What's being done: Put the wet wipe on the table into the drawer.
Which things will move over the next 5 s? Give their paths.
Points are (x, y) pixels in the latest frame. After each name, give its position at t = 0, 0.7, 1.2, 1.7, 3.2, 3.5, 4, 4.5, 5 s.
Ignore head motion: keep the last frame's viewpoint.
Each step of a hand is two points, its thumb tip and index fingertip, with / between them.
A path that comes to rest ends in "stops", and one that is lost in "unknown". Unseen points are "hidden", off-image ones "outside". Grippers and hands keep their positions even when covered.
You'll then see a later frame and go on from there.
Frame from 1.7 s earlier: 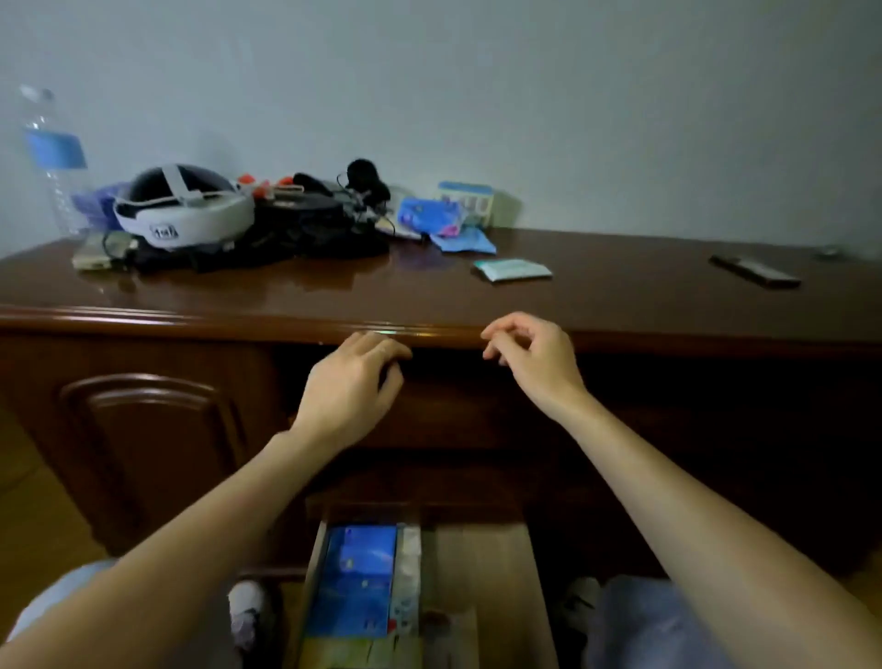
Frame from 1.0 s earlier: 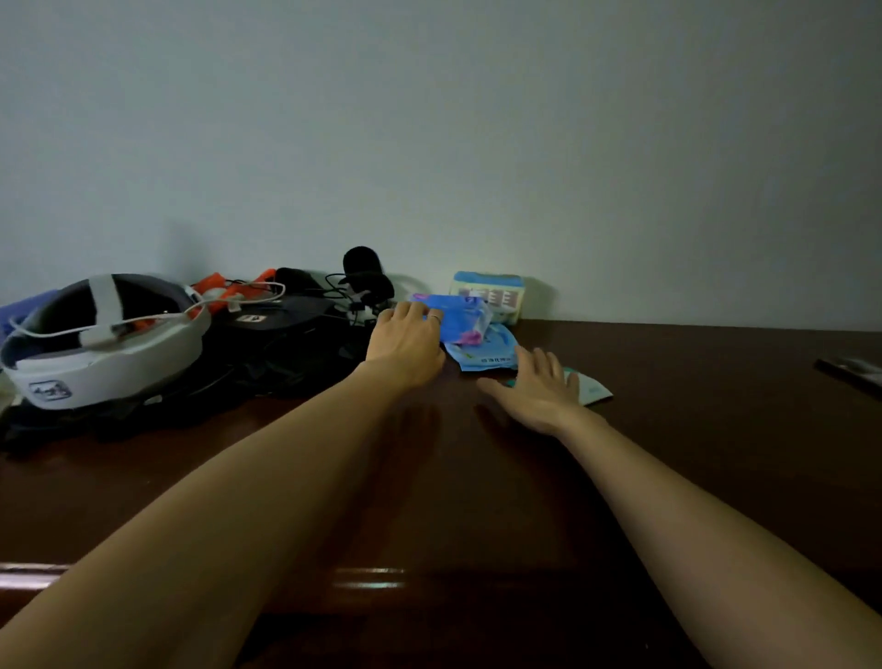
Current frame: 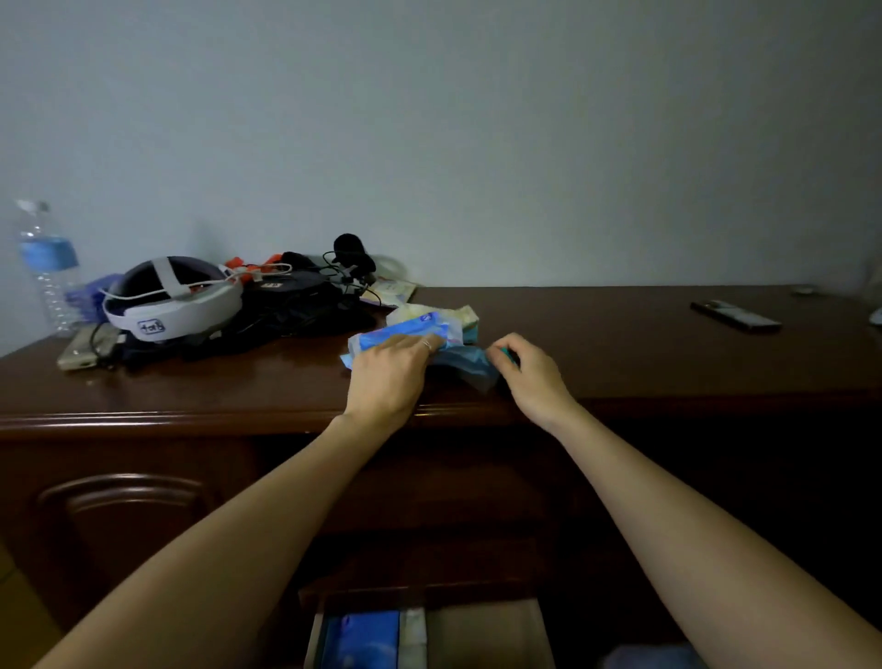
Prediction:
blue and pink soft tissue pack: (407, 335) (387, 595) outside outside outside outside outside outside outside
light blue wet wipes pack: (455, 361) outside outside outside (442, 631) (443, 625) (421, 638) stops
small white and teal wipes packet: (507, 357) (530, 575) outside outside outside outside outside outside outside
beige and lilac wet wipes pack: outside outside outside outside outside outside outside outside (470, 658)
left hand: (422, 357)/(433, 350) (399, 557)/(402, 549) outside outside outside outside outside outside outside
right hand: (492, 348)/(487, 356) (534, 527)/(522, 526) outside outside (489, 639)/(489, 644) (491, 649)/(490, 656) outside outside (470, 644)/(482, 643)

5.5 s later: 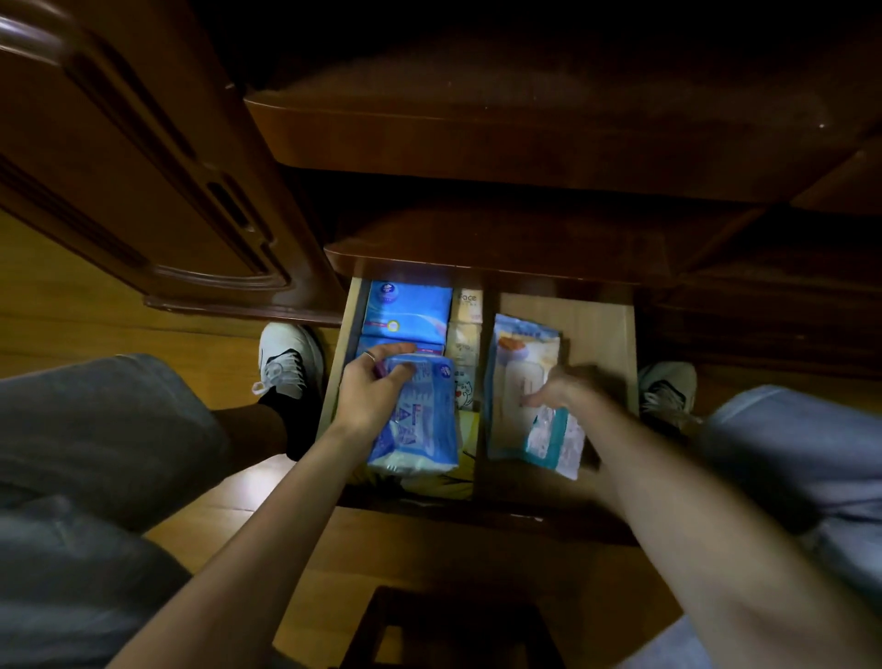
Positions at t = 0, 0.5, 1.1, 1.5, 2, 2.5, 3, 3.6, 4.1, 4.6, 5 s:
blue and pink soft tissue pack: (418, 414) (423, 429) (530, 361) (509, 370) (453, 366) (440, 351) (448, 359) (468, 371) (492, 402) (601, 416) (537, 341)
light blue wet wipes pack: (524, 331) (520, 375) stops
small white and teal wipes packet: (554, 440) (571, 478) (591, 426) (589, 419) (531, 450) (525, 451) (505, 439) (514, 446) stops
beige and lilac wet wipes pack: (521, 393) (510, 443) (523, 468) stops
left hand: (410, 361)/(412, 349) (415, 369)/(419, 355) (516, 383)/(518, 354) (466, 394)/(473, 381) (411, 391)/(415, 388) (409, 378)/(402, 374) (413, 385)/(408, 380) (426, 390)/(436, 383) (482, 394)/(466, 395) (462, 384)/(458, 378) (451, 409)/(448, 389)
right hand: (527, 402)/(546, 390) (516, 438)/(533, 432) (574, 383)/(590, 368) (578, 387)/(589, 373) (533, 441)/(537, 439) (517, 421)/(524, 395) (505, 436)/(545, 404) (522, 396)/(539, 389) (504, 422)/(506, 390) (623, 396)/(649, 353) (560, 335)/(565, 336)

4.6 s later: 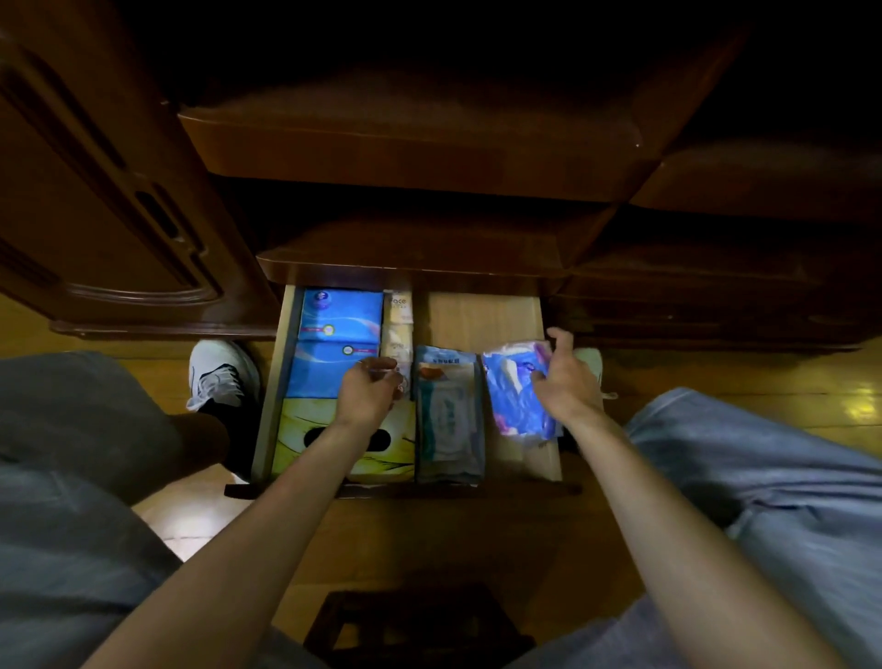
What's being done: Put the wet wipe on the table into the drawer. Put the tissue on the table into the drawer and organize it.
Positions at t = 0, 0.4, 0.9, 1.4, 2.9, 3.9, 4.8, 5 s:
blue and pink soft tissue pack: (520, 392) (461, 331) (438, 311) (440, 323) stops
cream and light blue soft tissue pack: hidden hidden hidden hidden outside outside (508, 195) (429, 263)
beige and lilac wet wipes pack: hidden hidden hidden hidden outside outside (469, 287) (406, 337)
left hand: (397, 374)/(394, 370) (388, 398)/(385, 382) (391, 392)/(389, 376) (381, 426)/(379, 384) outside outside (438, 268)/(446, 246) (359, 274)/(415, 297)
right hand: (535, 373)/(553, 334) (481, 327)/(486, 329) (444, 332)/(461, 309) (451, 336)/(482, 310) outside outside (525, 229)/(524, 233) (473, 295)/(472, 301)

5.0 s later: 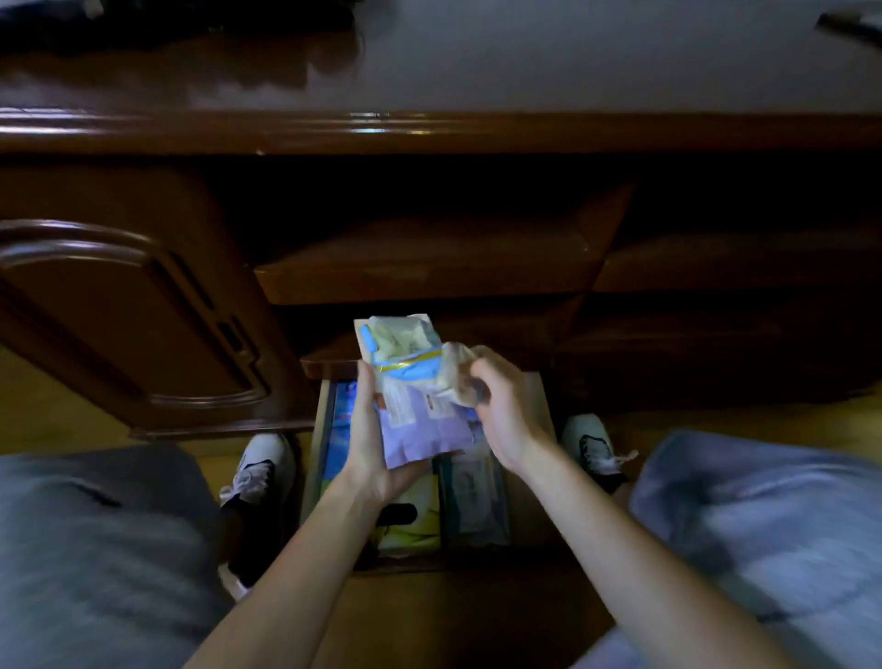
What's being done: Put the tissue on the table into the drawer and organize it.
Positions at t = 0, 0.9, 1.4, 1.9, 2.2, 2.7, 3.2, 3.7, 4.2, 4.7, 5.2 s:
small white and teal wipes packet: (471, 494) (471, 494) (471, 494) (471, 494) (471, 494) (469, 487) (471, 466) (486, 437) (441, 445) (509, 453) (457, 482)
cream and light blue soft tissue pack: (420, 356) (500, 417) (472, 406) (453, 390) stops
beige and lilac wet wipes pack: (418, 411) (360, 425) (365, 429) (379, 418) (374, 414) (380, 424) (375, 446) (403, 457) (436, 452) (506, 455) (458, 484)
left hand: (379, 366)/(423, 379) (386, 431)/(363, 420) (389, 436)/(371, 434) (392, 445)/(371, 432) (391, 449)/(371, 433) (418, 433)/(374, 425) (405, 440)/(373, 438) (411, 439)/(399, 431) (437, 441)/(434, 430) (388, 454)/(385, 447) (400, 514)/(389, 503)
right hand: (465, 374)/(465, 378) (522, 424)/(524, 419) (491, 428)/(497, 422) (467, 390)/(476, 382) (457, 390)/(469, 386) (458, 456)/(482, 446) (449, 459)/(458, 450) (491, 414)/(500, 391) (447, 424)/(463, 399) (519, 446)/(518, 442) (468, 479)/(476, 476)

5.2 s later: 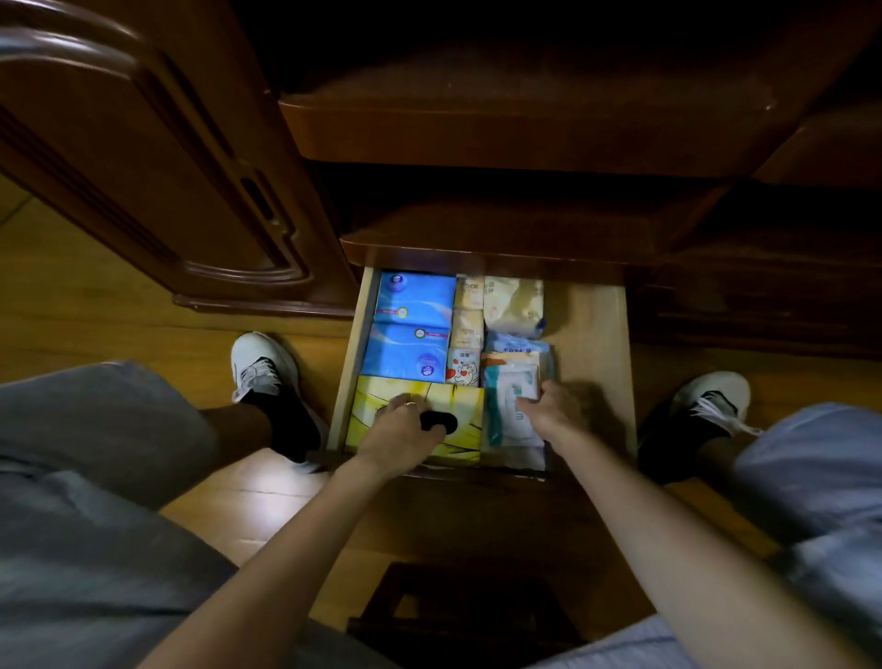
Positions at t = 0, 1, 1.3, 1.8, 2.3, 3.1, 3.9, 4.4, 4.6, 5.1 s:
small white and teal wipes packet: (511, 406) (514, 399) (517, 391) (517, 391) (517, 391) (517, 391) (521, 332) (514, 351) (513, 355) (510, 358)
wooden drawer: (488, 374) (488, 374) (488, 374) (488, 374) (488, 374) (490, 356) (492, 336) stops
left hand: (440, 426)/(429, 412) (438, 423)/(421, 405) (438, 419)/(420, 397) (435, 411)/(414, 396) (418, 460)/(421, 437) (406, 432)/(401, 411) (421, 398)/(413, 376) stops
right hand: (518, 399)/(527, 396) (500, 396)/(515, 392) (495, 340)/(496, 295) (491, 338)/(499, 306) (522, 401)/(519, 385) (560, 455)/(556, 432) (509, 367)/(514, 347) (508, 340)/(522, 354) (525, 351)/(548, 335) (508, 360)/(517, 372)

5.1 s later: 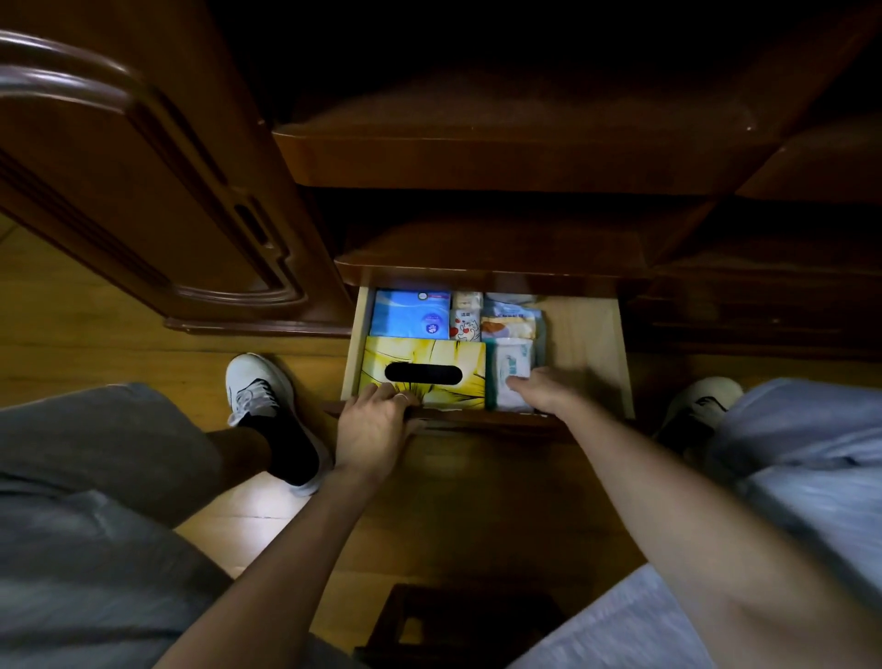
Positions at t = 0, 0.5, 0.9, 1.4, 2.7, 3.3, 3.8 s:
wooden drawer: (489, 353) (487, 355) (489, 354) (492, 337) (486, 309) (478, 308) (487, 306)
left hand: (422, 419)/(410, 396) (384, 404)/(318, 393) (373, 397)/(347, 397) (363, 377)/(346, 375) (409, 330)/(371, 294) (403, 333)/(381, 295) (405, 337)/(382, 297)
right hand: (507, 375)/(516, 387) (590, 380)/(634, 357) (579, 403)/(567, 428) (575, 377)/(567, 397) (557, 327)/(604, 312) (544, 295)/(500, 317) (536, 310)/(498, 316)

